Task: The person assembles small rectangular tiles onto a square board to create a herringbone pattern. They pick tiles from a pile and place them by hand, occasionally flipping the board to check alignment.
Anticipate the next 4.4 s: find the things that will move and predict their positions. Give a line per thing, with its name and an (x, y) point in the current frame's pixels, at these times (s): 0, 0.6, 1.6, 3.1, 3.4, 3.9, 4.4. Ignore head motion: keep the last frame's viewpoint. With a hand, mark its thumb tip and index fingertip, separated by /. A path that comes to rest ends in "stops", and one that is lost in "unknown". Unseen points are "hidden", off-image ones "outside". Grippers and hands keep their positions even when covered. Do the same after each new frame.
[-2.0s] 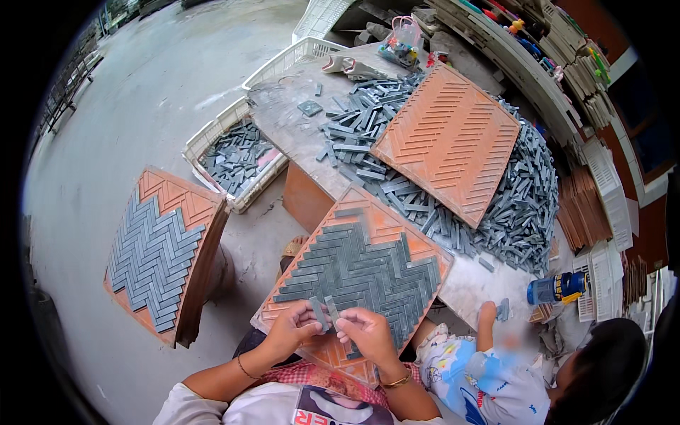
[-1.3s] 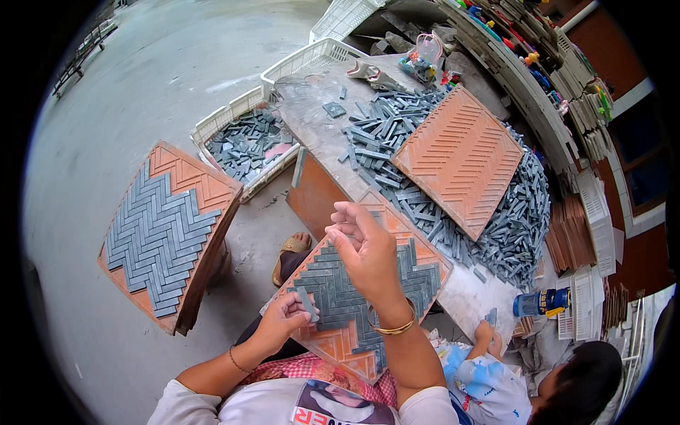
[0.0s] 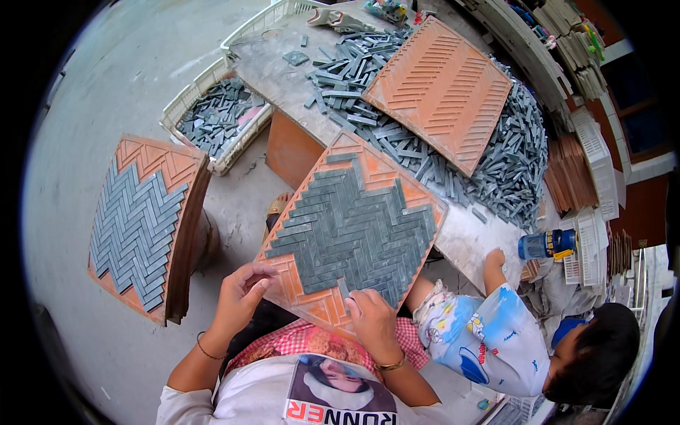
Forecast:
small grey rectangular tile: hidden hidden hidden (435, 317) (434, 324) (414, 327) (364, 331)
left hand: (267, 282)/(273, 273) (240, 269)/(246, 261) (232, 271)/(237, 265) (266, 292)/(267, 286) (256, 282)/(255, 280) (246, 275)/(245, 274) (338, 335)/(340, 323)
right hand: (349, 304)/(354, 293) (344, 305)/(348, 292) (323, 295)/(318, 287) (446, 309)/(434, 302) (445, 322)/(433, 309) (412, 331)/(411, 324) (360, 339)/(369, 329)

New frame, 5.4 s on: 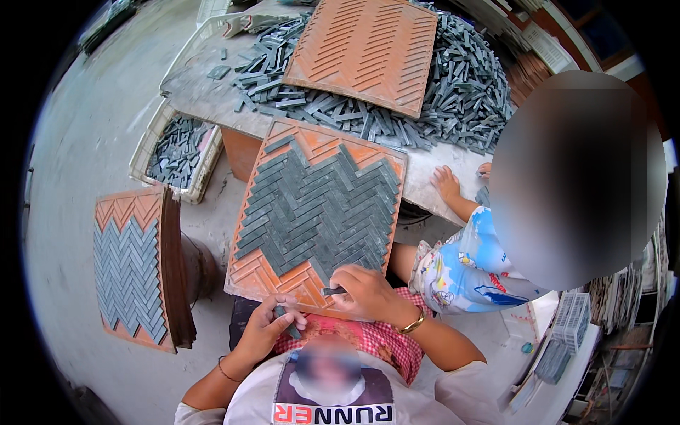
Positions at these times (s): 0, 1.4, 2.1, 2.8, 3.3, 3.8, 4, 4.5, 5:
small grey rectangular tile: (334, 291) (366, 296) (368, 281) hidden hidden hidden hidden hidden hidden
small bunch of grey tiles: (287, 321) (299, 314) (321, 302) (435, 161) (428, 167) stops
left hand: (294, 316)/(297, 302) (296, 309)/(304, 297) (316, 298)/(326, 288) (273, 169)/(274, 162) (281, 156)/(277, 149) (272, 160)/(269, 152) (274, 164)/(273, 156) (273, 163)/(278, 157) (253, 165)/(256, 157)
right hand: (335, 296)/(338, 286) (367, 312)/(374, 302) (322, 314)/(328, 294) (432, 171)/(442, 167) (427, 179)/(437, 172) stops

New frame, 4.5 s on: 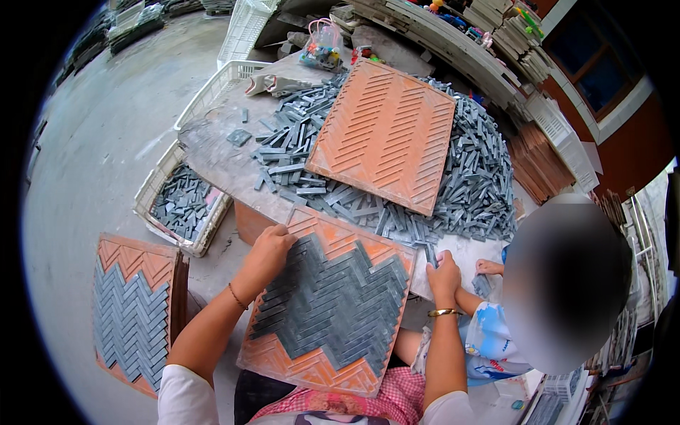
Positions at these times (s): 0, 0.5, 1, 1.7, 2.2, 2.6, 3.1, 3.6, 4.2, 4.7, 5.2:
empty orange herringbone mould board: (384, 134) (384, 134) (384, 134) (384, 134) (384, 134) (384, 134) (384, 134) (384, 134) (385, 136) (400, 110) (314, 264)
small bunch of grey tiles: (431, 255) (429, 257) (435, 242) hidden hidden hidden hidden hidden hidden hidden hidden
small grey rectangular tile: (359, 248) (359, 248) (359, 248) (360, 246) hidden hidden hidden (322, 316) hidden hidden hidden
left hand: (289, 247)/(294, 241) (271, 249)/(274, 242) (264, 263)/(269, 259) (252, 272)/(256, 269) (241, 286)/(245, 285) (242, 278)/(246, 277) (236, 286)/(242, 285) (324, 322)/(331, 315) (195, 183)/(194, 174) (218, 167)/(240, 172) (181, 243)/(209, 230)
right hand: (427, 266)/(438, 260) (425, 267)/(436, 260) (427, 241)/(439, 237) (362, 254)/(364, 239) (440, 242)/(443, 239) (424, 213)/(429, 210) (398, 265)/(395, 253) (345, 303)/(344, 300) (434, 187)/(430, 194) (451, 187)/(441, 190) (429, 240)/(433, 224)

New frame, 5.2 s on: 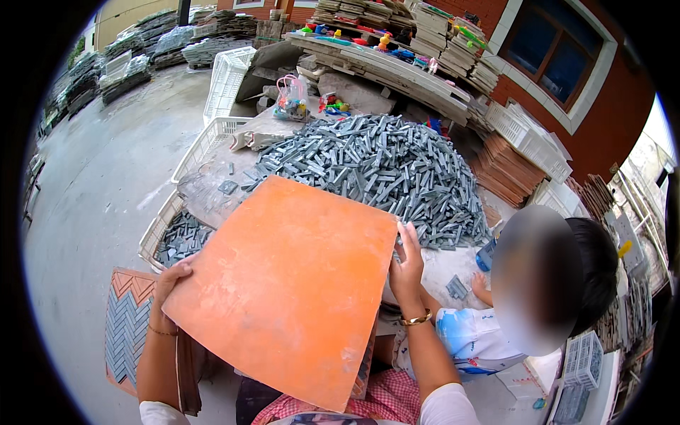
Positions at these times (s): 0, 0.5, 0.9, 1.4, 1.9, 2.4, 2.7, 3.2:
empty orange herringbone mould board: (289, 282) (312, 329) (316, 319) (344, 232) (364, 191) (355, 222) (314, 317) (312, 312)
left hand: (183, 265)/(204, 258) (241, 351)/(243, 337) (244, 336)/(245, 325) (232, 196)/(249, 215) (265, 151)/(278, 176) (248, 187)/(261, 197) (238, 321)/(248, 303) (250, 337)/(243, 314)
right hand: (382, 251)/(384, 237) (378, 325)/(374, 318) (377, 314)/(376, 317) (422, 247)/(409, 248) (428, 223)/(410, 232) (421, 248)/(407, 251) (398, 306)/(388, 295) (373, 319)/(380, 305)

